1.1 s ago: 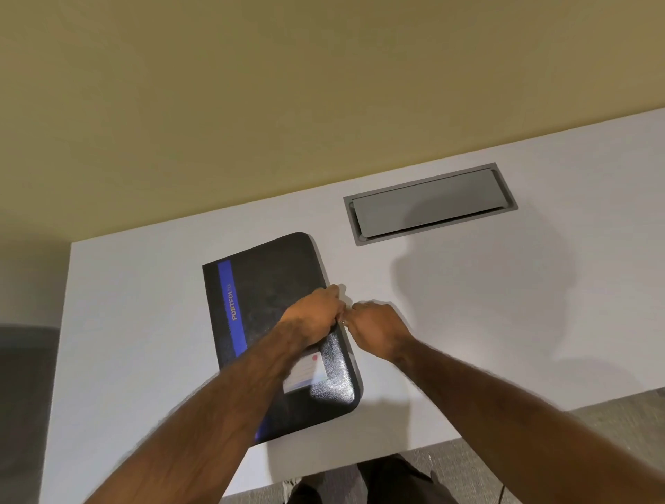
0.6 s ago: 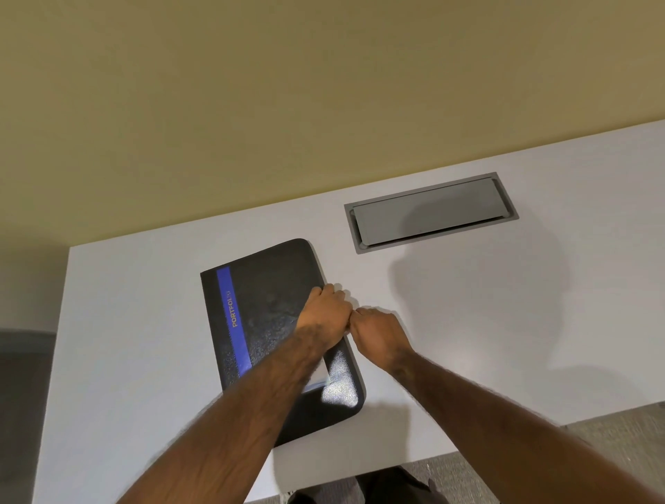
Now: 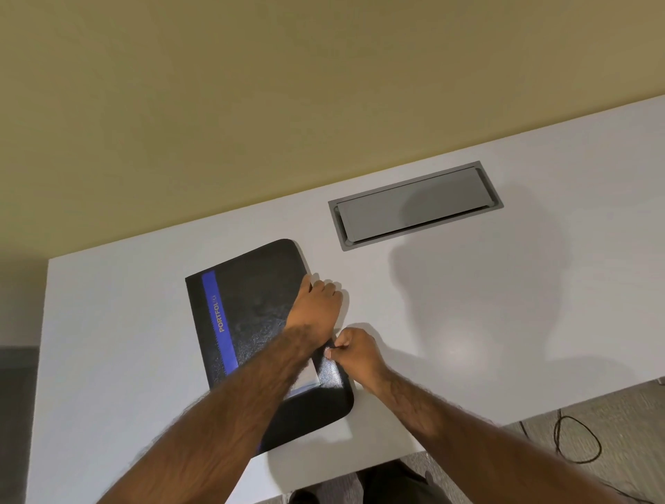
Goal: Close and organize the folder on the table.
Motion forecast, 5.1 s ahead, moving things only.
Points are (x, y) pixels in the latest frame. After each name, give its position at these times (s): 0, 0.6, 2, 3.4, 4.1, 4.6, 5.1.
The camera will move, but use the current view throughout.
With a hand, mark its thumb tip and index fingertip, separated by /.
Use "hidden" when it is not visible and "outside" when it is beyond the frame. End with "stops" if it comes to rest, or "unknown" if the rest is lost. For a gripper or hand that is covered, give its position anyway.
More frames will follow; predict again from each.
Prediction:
black portfolio folder with blue stripe: (272, 341) (275, 348) (272, 340) (275, 344) (273, 334) (284, 294) (287, 286)
left hand: (325, 312)/(332, 293) (295, 254)/(296, 238) (260, 237)/(272, 242) (197, 304)/(198, 299) (216, 350)/(214, 334) (225, 309)/(221, 296) (228, 298)/(226, 288)
right hand: (327, 355)/(337, 358) (328, 349)/(333, 355) (292, 251)/(291, 247) (313, 274)/(314, 266) (334, 321)/(324, 307) (340, 282)/(333, 268) (341, 273)/(338, 259)

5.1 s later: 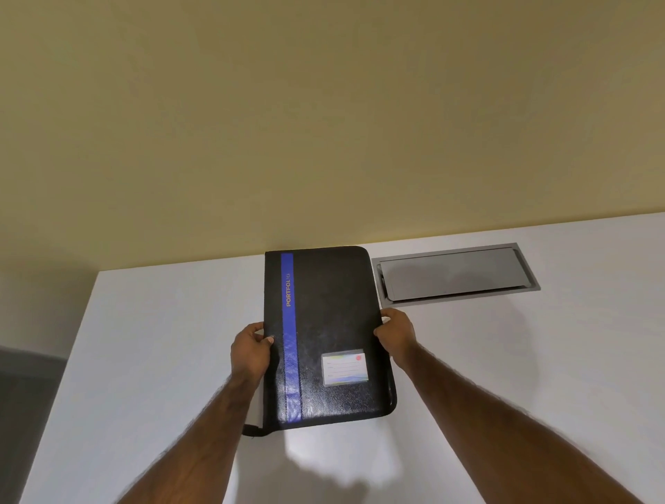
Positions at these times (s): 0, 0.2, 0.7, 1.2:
left hand: (268, 338)/(267, 327) (266, 338)/(266, 326) (274, 329)/(255, 317) (280, 338)/(268, 327)
right hand: (381, 330)/(378, 315) (378, 328)/(376, 316) (363, 322)/(364, 313) (368, 319)/(368, 311)

